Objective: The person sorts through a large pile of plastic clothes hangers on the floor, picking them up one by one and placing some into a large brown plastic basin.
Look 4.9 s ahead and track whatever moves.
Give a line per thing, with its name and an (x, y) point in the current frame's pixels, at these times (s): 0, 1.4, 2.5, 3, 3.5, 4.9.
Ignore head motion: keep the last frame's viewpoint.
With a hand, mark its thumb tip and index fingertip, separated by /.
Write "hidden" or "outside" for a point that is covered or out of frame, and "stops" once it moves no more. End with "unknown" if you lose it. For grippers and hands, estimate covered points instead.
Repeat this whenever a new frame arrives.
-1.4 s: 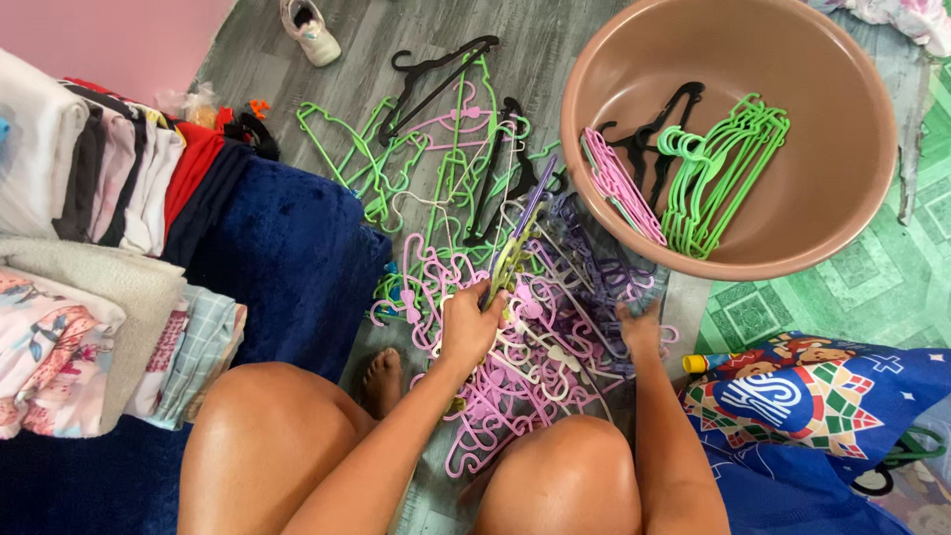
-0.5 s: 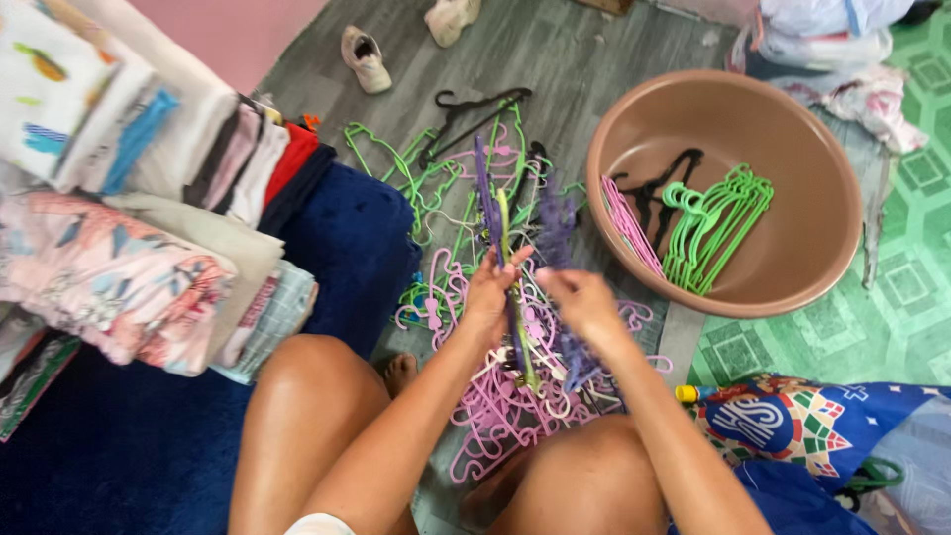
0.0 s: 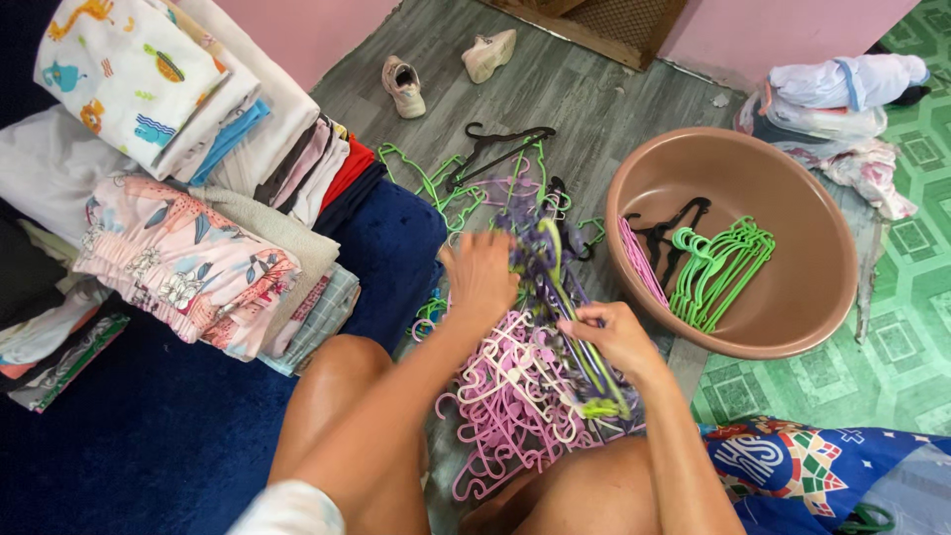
bunch of purple and lime clip hangers: (562, 305) (514, 286) (548, 290) (564, 283) (579, 333) (504, 227)
purple clip hanger: (572, 312) (604, 370) (582, 287) hidden hidden hidden
purple clip hanger: hidden hidden (607, 368) (607, 368) (591, 374) (562, 296)
left hand: (514, 280)/(510, 247) (528, 266)/(516, 277) (555, 307)/(544, 284) (560, 296)/(533, 282) (568, 347)/(553, 335) (506, 235)/(485, 240)
right hand: (562, 329)/(570, 337) (710, 367)/(687, 347) (584, 298)/(595, 277) (621, 323)/(618, 312) (593, 401)/(589, 396) (573, 264)/(552, 267)

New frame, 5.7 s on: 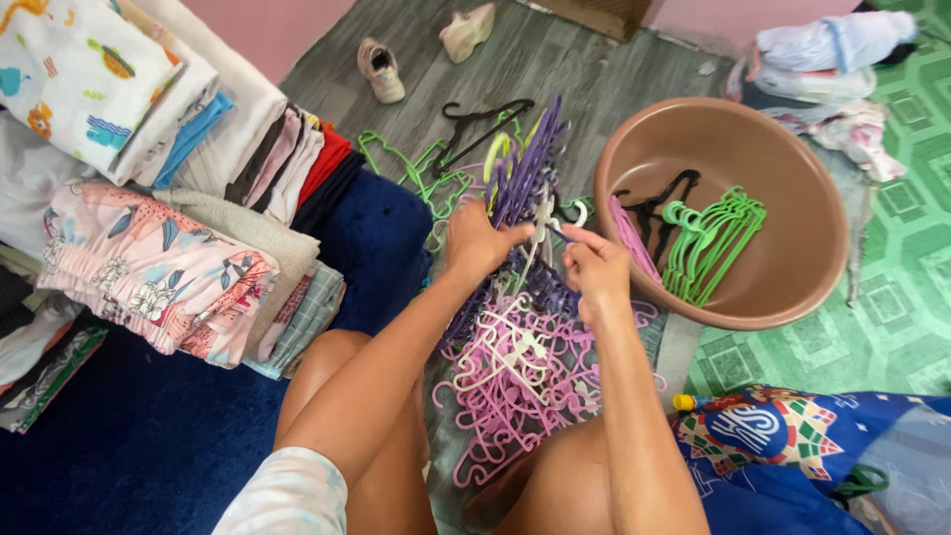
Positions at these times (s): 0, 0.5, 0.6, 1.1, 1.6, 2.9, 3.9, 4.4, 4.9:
bunch of purple and lime clip hangers: (505, 208) (533, 230) (538, 241) (538, 244) (542, 232) (547, 256) (513, 252) (521, 238) (526, 234)
purple clip hanger: (553, 275) (564, 335) (551, 334) (536, 347) (558, 328) (583, 342) (583, 328) (556, 330) (562, 326)
small white plastic hanger: (538, 230) (548, 242) (553, 248) hidden hidden (558, 278) (561, 265) (544, 278) hidden
left hand: (531, 235)/(506, 223) (515, 269)/(508, 238) (512, 285)/(510, 255) (520, 299)/(514, 264) (522, 296)/(512, 259) (541, 303)/(529, 264) (540, 285)/(491, 260) (549, 288)/(511, 258) (546, 281)/(531, 272)
right hand: (572, 245)/(566, 227) (587, 321)/(579, 303) (582, 324)/(577, 307) (545, 362)/(550, 340) (582, 318)/(584, 307) (591, 334)/(600, 317) (593, 380)/(573, 382) (555, 388)/(540, 389) (548, 381)/(556, 378)

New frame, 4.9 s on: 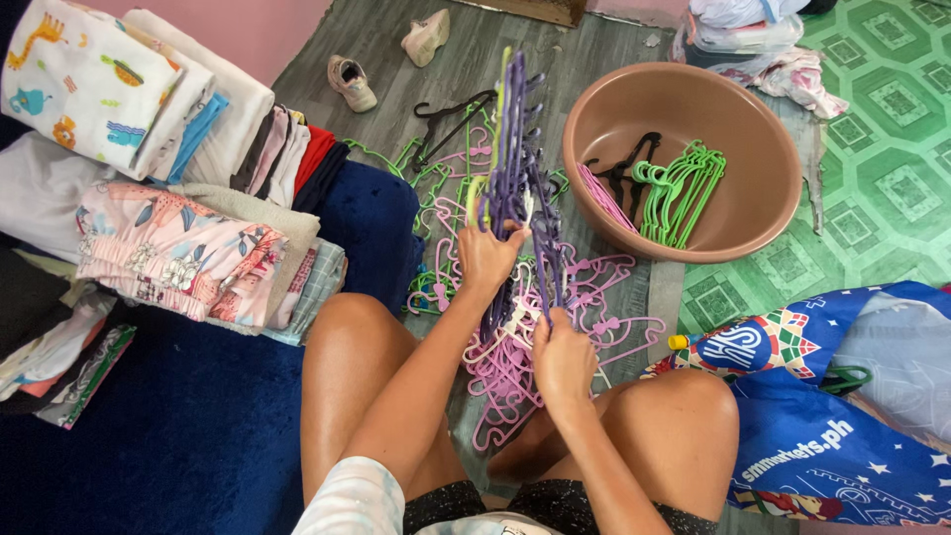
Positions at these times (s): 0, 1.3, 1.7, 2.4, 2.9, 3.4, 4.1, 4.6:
bunch of purple and lime clip hangers: (504, 193) (517, 196) (527, 230) (527, 274) (508, 272) (500, 238) (501, 245) (476, 215)
purple clip hanger: (547, 265) (586, 238) (610, 221) (618, 212) (631, 201) (597, 212) (610, 222) (614, 231)
small white plastic hanger: hidden (537, 232) (557, 233) (570, 228) (580, 225) (571, 242) (565, 252) (540, 268)
left hand: (528, 232)/(514, 226) (525, 229)/(493, 227) (533, 237)/(529, 238) (531, 233)/(533, 254) (540, 230)/(523, 248) (519, 220)/(513, 226) (526, 243)/(515, 247) (486, 235)/(459, 218)
right hand: (542, 318)/(550, 316) (557, 294)/(545, 293) (568, 283)/(562, 277) (581, 283)/(579, 277) (609, 280)/(604, 272) (592, 285)/(596, 276) (589, 288)/(582, 285) (628, 276)/(615, 275)

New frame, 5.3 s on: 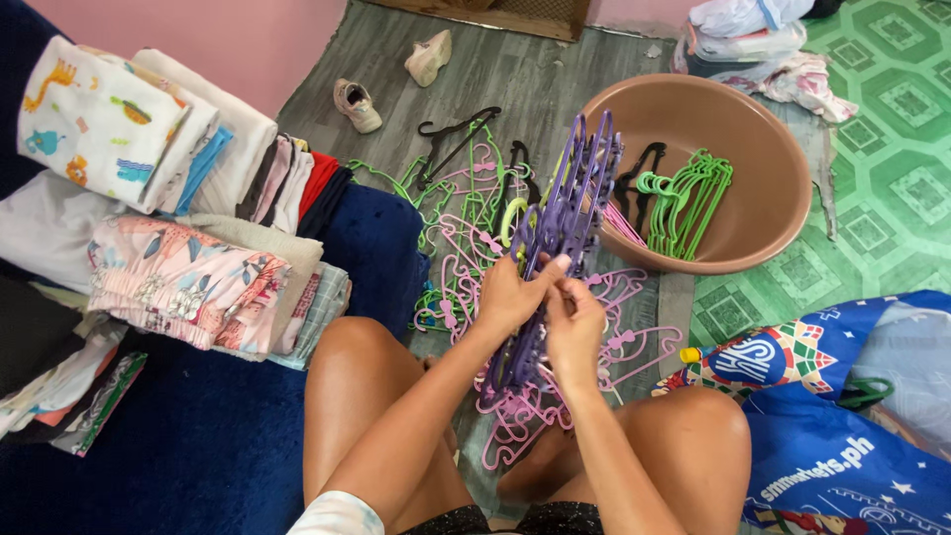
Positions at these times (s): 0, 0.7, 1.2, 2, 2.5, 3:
bunch of purple and lime clip hangers: (535, 260) (499, 230) (513, 257) (524, 262) (540, 280) (542, 270)
purple clip hanger: (562, 253) (509, 238) (528, 257) hidden hidden hidden
white clip hanger: hidden (533, 338) (569, 293) (543, 248) (565, 262) (554, 257)
left hand: (561, 267)/(539, 281) (504, 241)/(503, 243) (519, 258)/(494, 262) (532, 272)/(528, 266) (546, 293)/(540, 289) (539, 279)/(528, 262)
right hand: (550, 288)/(547, 281) (563, 321)/(559, 320) (569, 302)/(564, 290) (539, 290)/(568, 254) (629, 283)/(575, 268) (575, 290)/(578, 265)

